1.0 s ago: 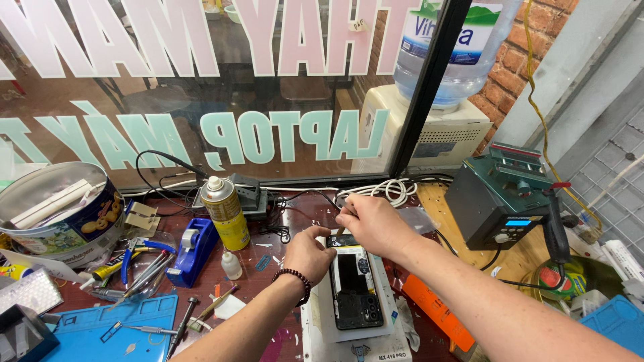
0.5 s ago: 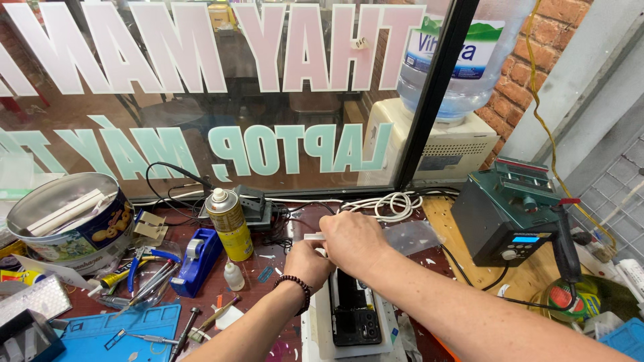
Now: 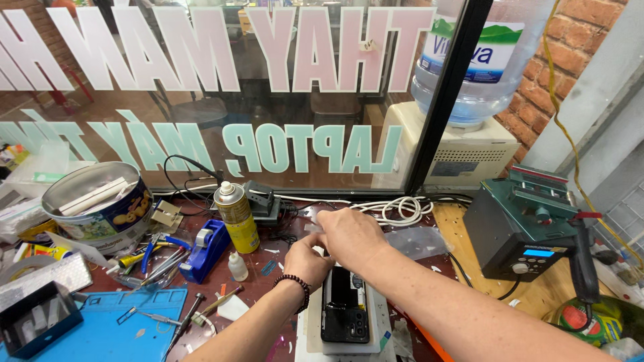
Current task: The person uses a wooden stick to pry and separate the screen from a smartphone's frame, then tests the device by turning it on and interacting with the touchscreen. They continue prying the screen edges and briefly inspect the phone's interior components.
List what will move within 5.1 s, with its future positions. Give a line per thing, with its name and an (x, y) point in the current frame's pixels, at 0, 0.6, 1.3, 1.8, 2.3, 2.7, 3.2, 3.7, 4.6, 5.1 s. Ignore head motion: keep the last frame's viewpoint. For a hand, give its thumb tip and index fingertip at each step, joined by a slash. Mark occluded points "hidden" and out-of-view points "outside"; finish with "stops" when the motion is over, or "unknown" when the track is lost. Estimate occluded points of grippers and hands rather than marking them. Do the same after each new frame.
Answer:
thin wooden-colored stick tool: hidden hidden (334, 240) (336, 238) (340, 241) (343, 241) (368, 224) (331, 207) (241, 266) (192, 298)
flat metal tweezers: (324, 229) (330, 222) (348, 222) (360, 224) (365, 227) (368, 228) (370, 214) (372, 198) (378, 265) (378, 269)
left hand: (335, 259)/(329, 251) (341, 264)/(333, 250) (348, 266)/(335, 255) (347, 267)/(335, 250) (346, 267)/(338, 253) (345, 266)/(337, 253) (343, 259)/(333, 250) (312, 193)/(321, 198) (195, 308)/(196, 296) (277, 279)/(277, 280)
right hand: (319, 240)/(329, 231) (338, 235)/(340, 223) (351, 237)/(348, 231) (353, 234)/(355, 226) (359, 236)/(358, 228) (360, 237)/(362, 229) (397, 218)/(398, 225) (367, 204)/(363, 217) (363, 280)/(376, 274) (368, 285)/(381, 286)

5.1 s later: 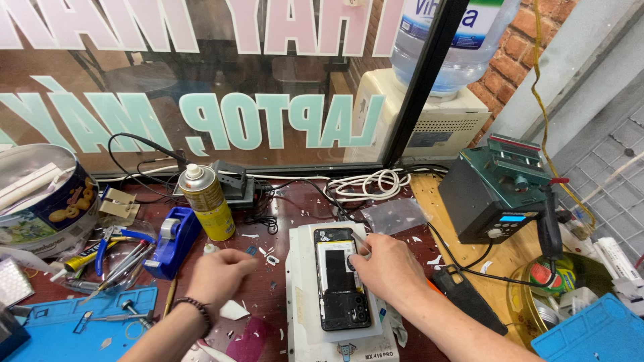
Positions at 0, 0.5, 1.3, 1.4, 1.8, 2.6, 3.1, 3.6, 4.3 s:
black smartphone: (341, 279) (333, 271) (352, 258) (352, 259) (354, 260) (352, 261) (354, 262) (337, 223) (340, 235)
flat metal tweezers: (361, 243) (330, 266) (392, 207) (406, 173) (366, 202) (361, 210) (355, 197) (415, 177) (413, 182)
left hand: (255, 262)/(255, 263) (298, 255)/(307, 253) (327, 250)/(329, 243) (330, 251)/(332, 243) (333, 251)/(338, 238) (328, 236)/(334, 235) (331, 235)/(335, 238) (337, 183)/(341, 183) (344, 197)/(345, 196)
right hand: (353, 260)/(365, 259) (310, 301)/(349, 229) (370, 219)/(359, 218) (380, 179)/(365, 198) (348, 198)/(339, 205) (339, 217)/(336, 216) (334, 210)/(335, 210) (399, 170)/(395, 174) (397, 178)/(392, 180)

